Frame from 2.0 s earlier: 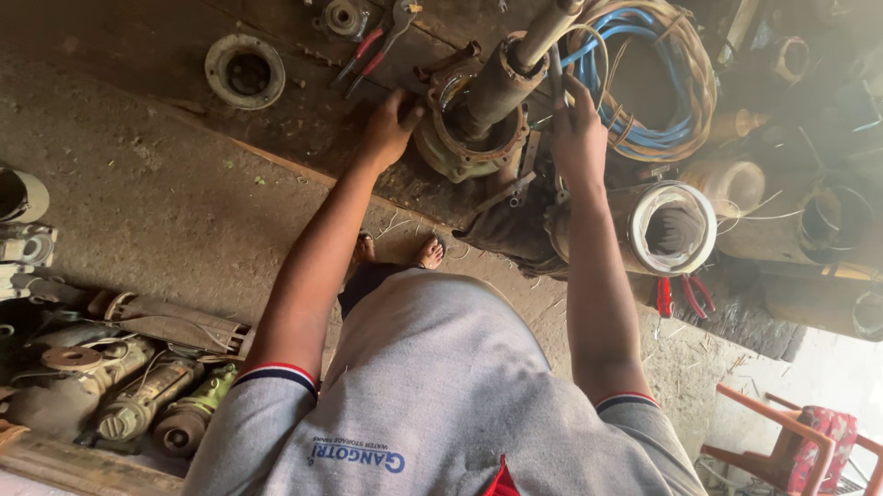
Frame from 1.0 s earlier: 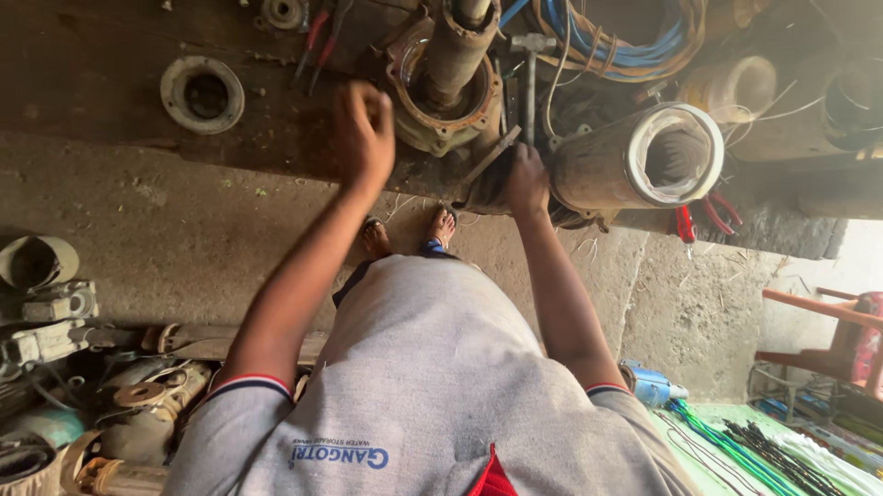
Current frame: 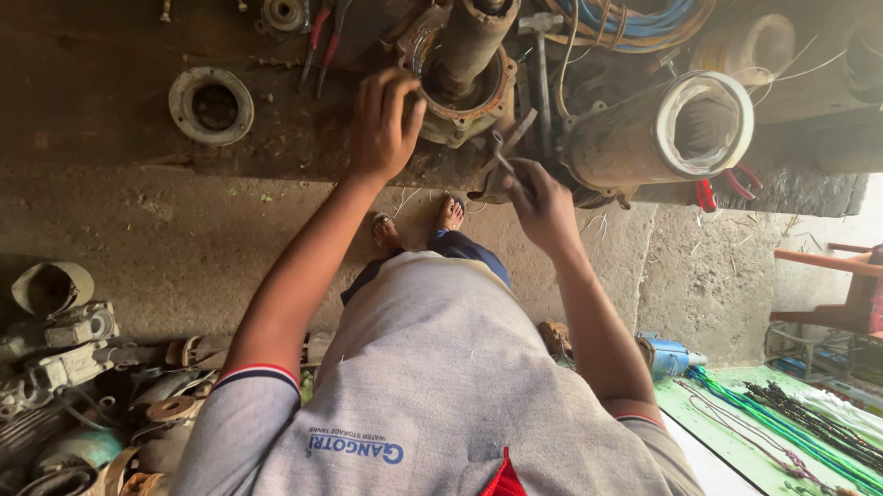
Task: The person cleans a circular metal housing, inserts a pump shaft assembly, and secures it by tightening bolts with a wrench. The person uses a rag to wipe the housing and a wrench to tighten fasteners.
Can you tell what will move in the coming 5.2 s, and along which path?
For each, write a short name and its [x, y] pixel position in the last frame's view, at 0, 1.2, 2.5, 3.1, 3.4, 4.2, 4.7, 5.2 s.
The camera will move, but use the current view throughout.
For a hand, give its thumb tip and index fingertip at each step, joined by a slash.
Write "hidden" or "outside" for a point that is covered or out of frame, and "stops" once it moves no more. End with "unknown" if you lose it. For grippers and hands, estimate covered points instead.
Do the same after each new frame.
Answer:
steel ring wrench: [513, 174] [468, 171] [508, 150] [450, 171] [504, 159] [472, 181] [508, 158] [498, 172]
left hand: [421, 102]/[412, 84] [443, 117]/[433, 54] [446, 114]/[428, 63] [446, 116]/[426, 68] [445, 115]/[426, 67] [446, 114]/[425, 60] [447, 113]/[420, 65] [447, 113]/[423, 58]
right hand: [516, 172]/[515, 153] [470, 157]/[459, 169] [493, 133]/[504, 142] [453, 149]/[438, 156] [488, 143]/[497, 153] [477, 149]/[465, 164] [489, 133]/[497, 151] [480, 143]/[479, 168]

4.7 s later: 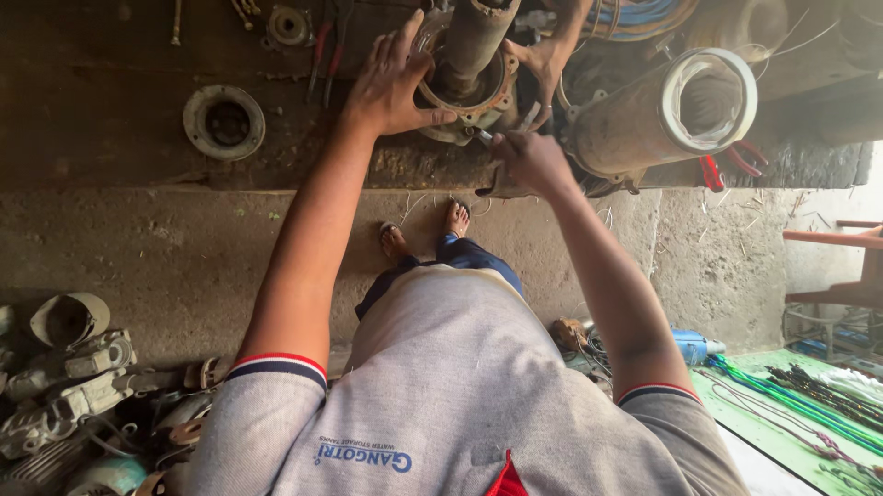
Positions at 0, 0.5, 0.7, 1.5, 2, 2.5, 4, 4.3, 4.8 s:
steel ring wrench: [516, 157] [507, 171] [507, 178] [490, 176] [491, 170] [460, 182] [482, 201] [479, 200] [475, 211]
left hand: [452, 116]/[422, 70] [451, 116]/[424, 63] [452, 115]/[423, 61] [460, 102]/[425, 44] [463, 100]/[430, 42] [457, 99]/[429, 47] [480, 199]/[495, 210] [464, 178]/[481, 213] [474, 185]/[485, 212]
right hand: [494, 133]/[504, 150] [487, 144]/[487, 168] [495, 143]/[485, 158] [490, 140]/[481, 153] [493, 135]/[483, 147] [467, 145]/[456, 151] [514, 142]/[519, 138] [494, 138]/[499, 141] [495, 153]/[498, 146]

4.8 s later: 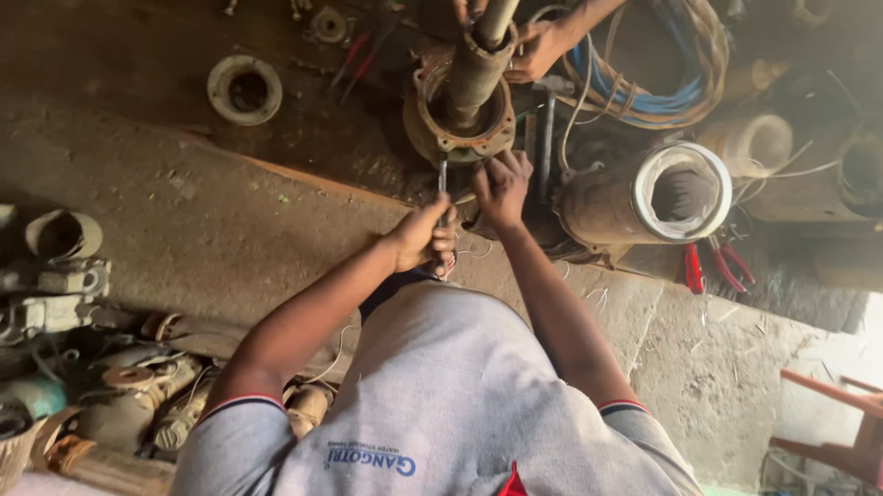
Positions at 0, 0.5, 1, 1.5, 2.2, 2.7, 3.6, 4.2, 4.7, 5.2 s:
steel ring wrench: [441, 211] [391, 165] [415, 151] [436, 140] [331, 53] [426, 139] [349, 94] [436, 134] [434, 138] [425, 146]
left hand: [447, 185]/[450, 215] [397, 160]/[402, 172] [417, 133]/[423, 141] [429, 121]/[432, 135] [339, 62]/[338, 69] [420, 118]/[424, 124] [366, 90]/[357, 103] [426, 102]/[430, 107] [425, 103]/[434, 112] [415, 117]/[419, 146]
right hand: [476, 161]/[481, 156] [472, 160]/[488, 153] [493, 155]/[511, 118] [492, 152]/[508, 120] [494, 154]/[507, 123] [492, 154]/[506, 123] [485, 156]/[503, 127] [487, 155]/[506, 128] [488, 155]/[504, 128] [483, 159]/[537, 135]

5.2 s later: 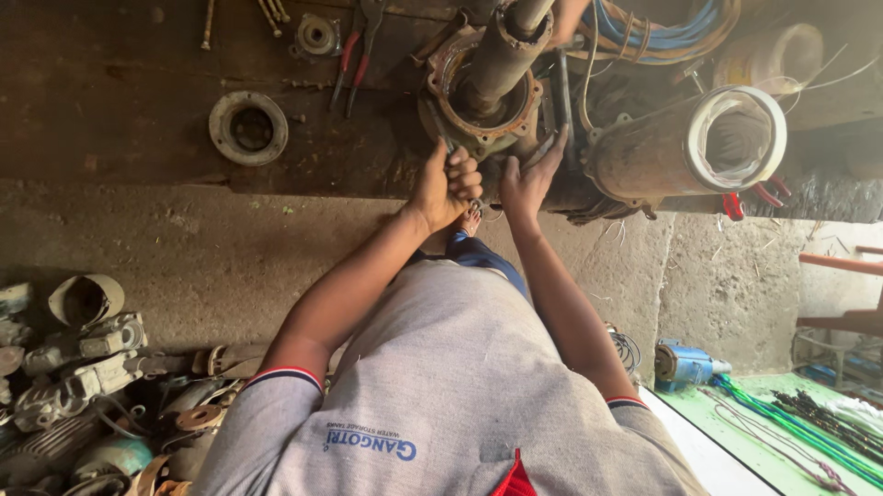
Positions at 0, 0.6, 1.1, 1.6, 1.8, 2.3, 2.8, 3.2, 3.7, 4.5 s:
steel ring wrench: [457, 163] [394, 144] [401, 157] [465, 161] [470, 158] [470, 152] [453, 153] [450, 158] [429, 163] [409, 156]
left hand: [441, 136]/[452, 164] [400, 124]/[386, 158] [400, 147]/[406, 160] [464, 150]/[468, 149] [467, 144]/[472, 144] [464, 134]/[464, 134] [453, 135]/[458, 140] [438, 129]/[449, 162] [420, 131]/[424, 170] [408, 121]/[403, 160]

